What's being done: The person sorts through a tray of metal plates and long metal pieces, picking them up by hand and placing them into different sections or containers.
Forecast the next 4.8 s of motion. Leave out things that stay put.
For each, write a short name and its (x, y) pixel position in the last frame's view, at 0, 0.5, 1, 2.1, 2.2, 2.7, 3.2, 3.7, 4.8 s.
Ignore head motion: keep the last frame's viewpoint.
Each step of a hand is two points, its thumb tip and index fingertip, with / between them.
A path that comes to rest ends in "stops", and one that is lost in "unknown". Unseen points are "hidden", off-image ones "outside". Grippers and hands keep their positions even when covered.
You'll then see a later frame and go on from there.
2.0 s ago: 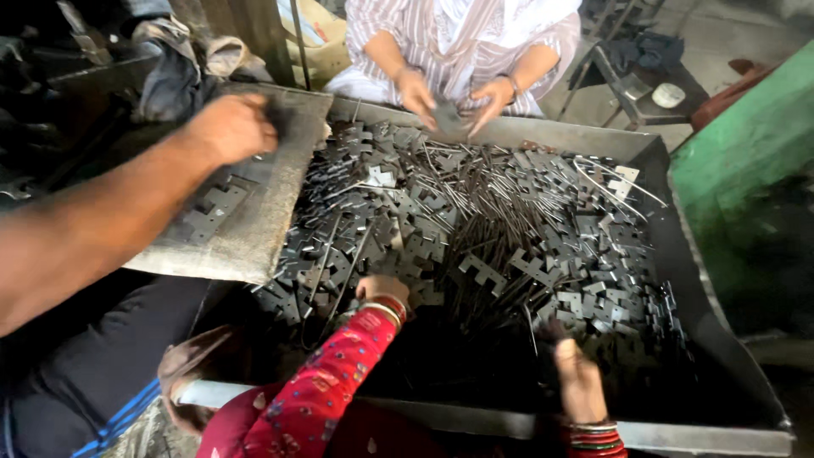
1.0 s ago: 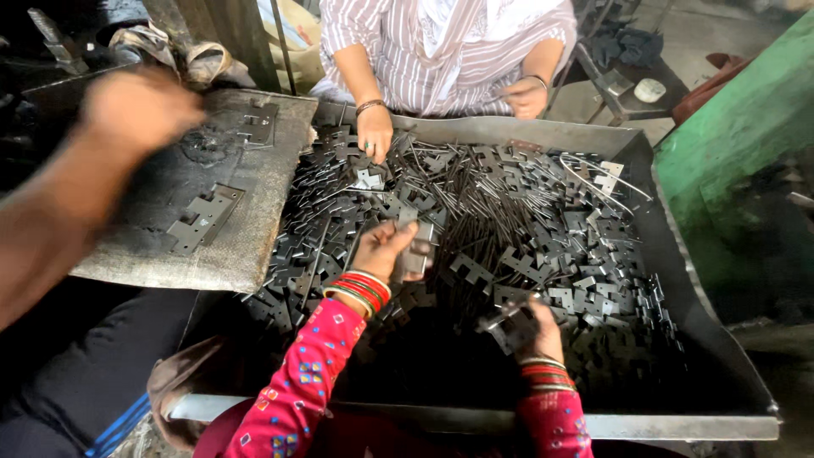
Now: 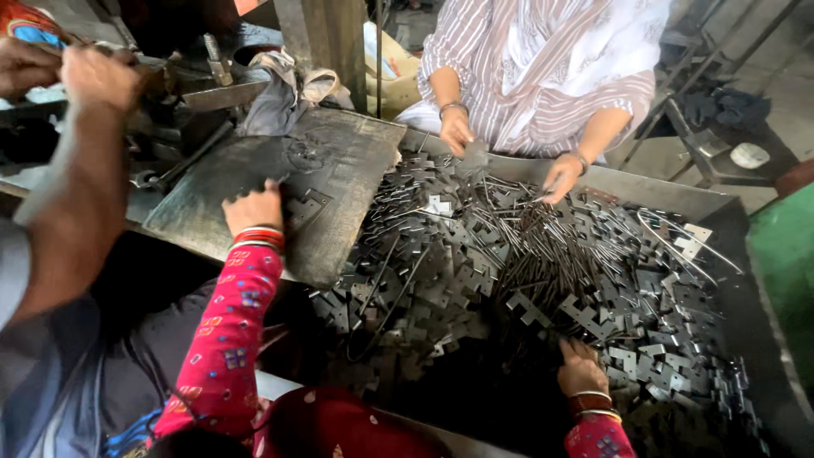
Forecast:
notched metal hinge plate: (282, 210) (298, 202) hidden hidden hidden hidden hidden hidden hidden
notched metal hinge plate: hidden hidden hidden (535, 365) (518, 339) (263, 196) (259, 204) hidden hidden
notched metal hinge plate: hidden hidden hidden hidden hidden hidden (594, 383) (536, 387) (624, 410)
left hand: (274, 189)/(271, 187) (480, 311)/(475, 305) (471, 331)/(471, 325) (536, 376)/(523, 345) (511, 356)/(508, 331) (252, 198)/(250, 189) (459, 281)/(456, 282) (484, 334)/(487, 328) (508, 282)/(515, 272)
right hand: (568, 364)/(563, 338) (581, 348)/(582, 343) (582, 369)/(576, 369) (559, 352)/(536, 344) (542, 348)/(525, 344) (584, 392)/(622, 390) (610, 376)/(589, 366) (528, 393)/(537, 390) (646, 389)/(630, 386)

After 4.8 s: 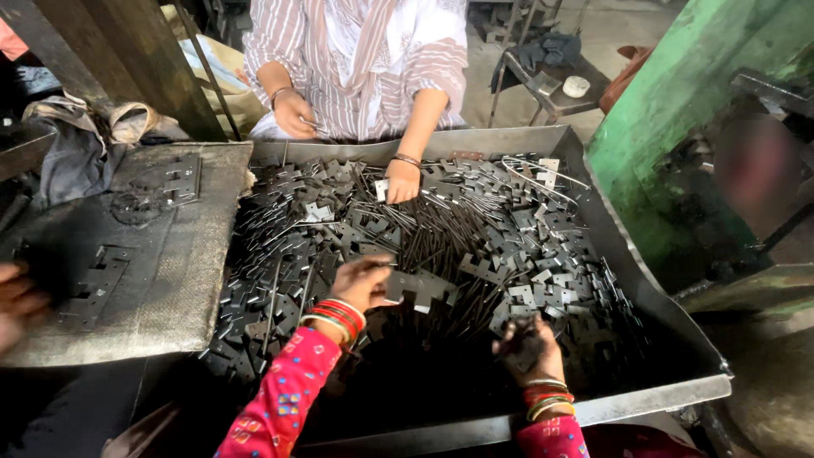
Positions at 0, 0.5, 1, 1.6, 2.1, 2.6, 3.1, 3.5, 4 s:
notched metal hinge plate: (421, 289) (465, 343) (423, 304) (151, 246) (115, 281) hidden hidden hidden hidden
notched metal hinge plate: (521, 347) (477, 346) hidden hidden hidden hidden hidden hidden hidden
notched metal hinge plate: hidden hidden hidden hidden hidden hidden (362, 274) (371, 297) (433, 343)
thin metal pin: hidden hidden hidden hidden hidden (565, 348) (407, 303) (441, 334) hidden
left hand: (386, 274)/(391, 262) (449, 351)/(444, 332) (409, 309)/(410, 294) (160, 262)/(156, 251) (330, 281)/(324, 270) (354, 312)/(353, 302) (383, 273)/(382, 267) (373, 272)/(381, 273) (431, 349)/(424, 329)
right hand: (532, 322)/(521, 324) (484, 323)/(462, 322) (495, 348)/(510, 339) (493, 356)/(509, 332) (491, 325)/(505, 316) (602, 326)/(576, 322) (419, 315)/(429, 321) (458, 309)/(454, 305) (445, 331)/(427, 336)

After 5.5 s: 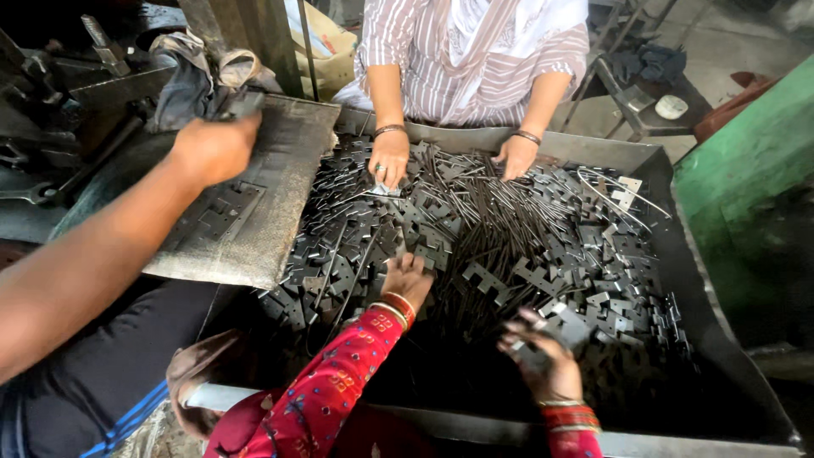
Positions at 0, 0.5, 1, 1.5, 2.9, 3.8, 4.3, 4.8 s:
notched metal hinge plate: (422, 252) (444, 249) (490, 295) hidden hidden hidden hidden hidden
notched metal hinge plate: (555, 333) (432, 326) (520, 344) hidden hidden hidden hidden hidden
notched metal hinge plate: hidden hidden hidden hidden (448, 270) (483, 294) (401, 268) (318, 242)
notched metal hinge plate: hidden hidden hidden hidden (480, 335) (517, 341) hidden hidden
left hand: (422, 286)/(424, 281) (430, 246)/(431, 228) (497, 315)/(493, 295) (361, 232)/(365, 214) (437, 269)/(436, 272) (498, 307)/(490, 295) (348, 227)/(345, 214) (331, 226)/(321, 221)
right hand: (535, 337)/(525, 316) (433, 332)/(441, 316) (545, 322)/(524, 319) (541, 322)/(561, 320) (482, 323)/(473, 328) (539, 319)/(517, 315) (486, 306)/(504, 306) (498, 298)/(514, 298)

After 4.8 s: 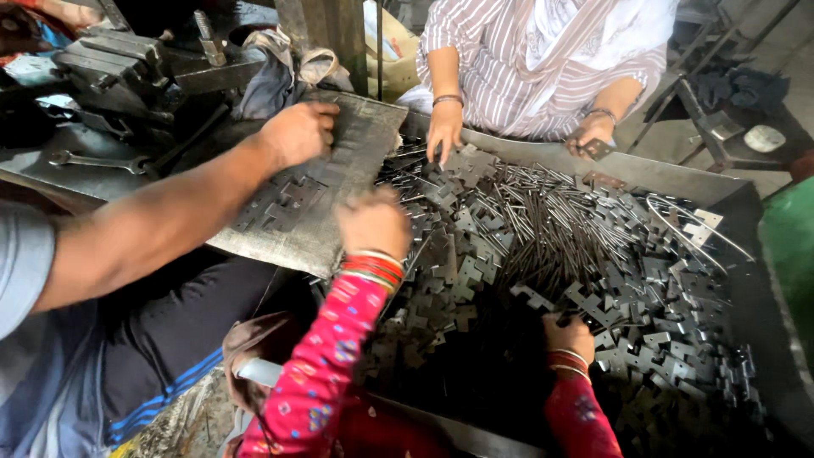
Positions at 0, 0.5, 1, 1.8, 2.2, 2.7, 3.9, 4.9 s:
notched metal hinge plate: (376, 235) (301, 200) (301, 200) hidden hidden hidden hidden hidden
notched metal hinge plate: hidden hidden (473, 271) (505, 271) (542, 348) (531, 323) (298, 195) hidden
notched metal hinge plate: hidden (618, 367) (605, 363) (586, 357) (562, 362) hidden hidden hidden
notched metal hinge plate: hidden hidden hidden hidden hidden hidden (474, 274) (528, 304)
notched metal hinge plate: hidden hidden hidden hidden hidden hidden (588, 355) (497, 376)
left hand: (392, 221)/(382, 216) (451, 315)/(447, 314) (479, 282)/(461, 279) (493, 278)/(494, 250) (543, 358)/(536, 324) (526, 320)/(523, 311) (476, 325)/(473, 318) (523, 300)/(521, 290)
right hand: (545, 316)/(562, 318) (648, 354)/(612, 340) (493, 365)/(500, 362) (586, 349)/(581, 342) (579, 348)/(556, 341) (613, 357)/(626, 355) (605, 351)/(601, 338) (512, 381)/(509, 375)

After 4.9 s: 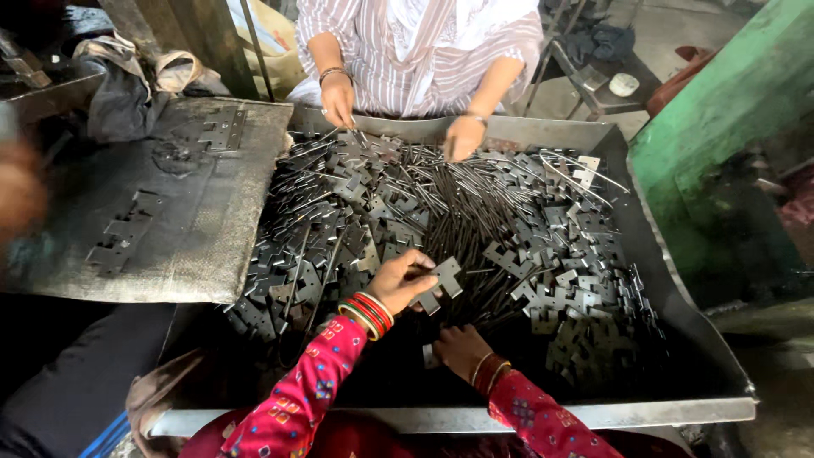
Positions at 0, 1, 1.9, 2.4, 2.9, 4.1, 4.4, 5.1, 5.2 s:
notched metal hinge plate: (436, 284) (457, 309) (159, 226) hidden hidden hidden hidden hidden hidden
notched metal hinge plate: (434, 355) (466, 328) hidden hidden hidden hidden hidden hidden hidden
notched metal hinge plate: hidden hidden hidden (389, 268) (429, 266) (436, 292) (443, 289) (480, 332) (467, 310)
notched metal hinge plate: hidden hidden hidden (559, 306) (408, 354) (399, 368) (407, 363) (487, 341) hidden
left hand: (435, 280)/(433, 270) (451, 322)/(445, 296) (357, 252)/(351, 245) (390, 304)/(387, 301) (422, 268)/(424, 270) (440, 288)/(435, 285) (443, 284)/(438, 279) (480, 340)/(471, 311) (457, 322)/(452, 302)
right hand: (447, 356)/(444, 351) (481, 312)/(470, 306) (519, 310)/(544, 303) (580, 296)/(556, 292) (414, 364)/(413, 355) (411, 369)/(415, 371) (424, 372)/(424, 367) (497, 306)/(472, 309) (491, 309)/(467, 310)

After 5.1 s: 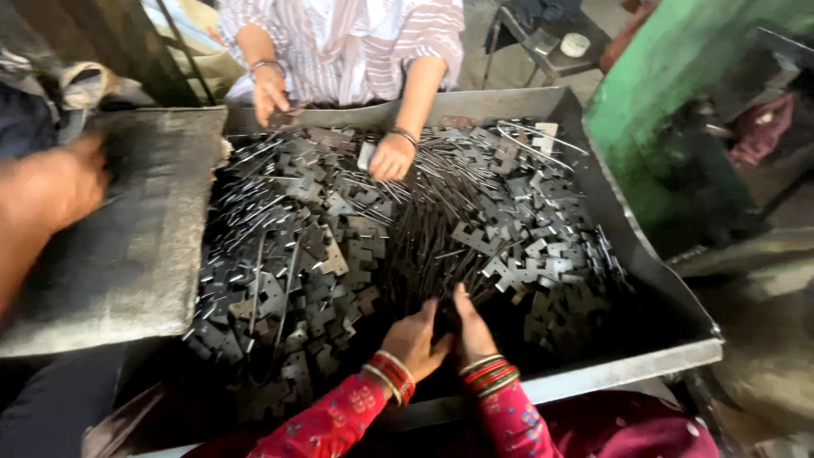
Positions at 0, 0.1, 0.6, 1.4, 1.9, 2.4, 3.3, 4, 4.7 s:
notched metal hinge plate: (445, 318) (430, 298) (61, 236) hidden hidden hidden hidden hidden hidden
notched metal hinge plate: hidden hidden hidden (351, 270) (361, 265) (421, 321) (98, 260) hidden hidden
notched metal hinge plate: hidden hidden hidden (451, 305) (476, 286) (438, 324) hidden hidden hidden
notched metal hinge plate: hidden hidden hidden hidden hidden hidden hidden (334, 260) (359, 265)
notched metal hinge plate: hidden hidden hidden hidden hidden hidden (365, 314) (367, 332) (448, 306)
left hand: (445, 326)/(433, 299) (421, 313)/(413, 293) (82, 246)/(62, 237) (349, 278)/(346, 270) (356, 257)/(361, 251) (427, 329)/(413, 301) (211, 240)/(174, 226) (353, 284)/(340, 277) (356, 249)/(362, 248)
right hand: (459, 290)/(436, 296) (453, 294)/(432, 297) (523, 294)/(546, 292) (444, 309)/(445, 304) (465, 287)/(462, 276) (439, 290)/(421, 293) (364, 320)/(360, 304) (374, 341)/(378, 334) (454, 294)/(439, 287)

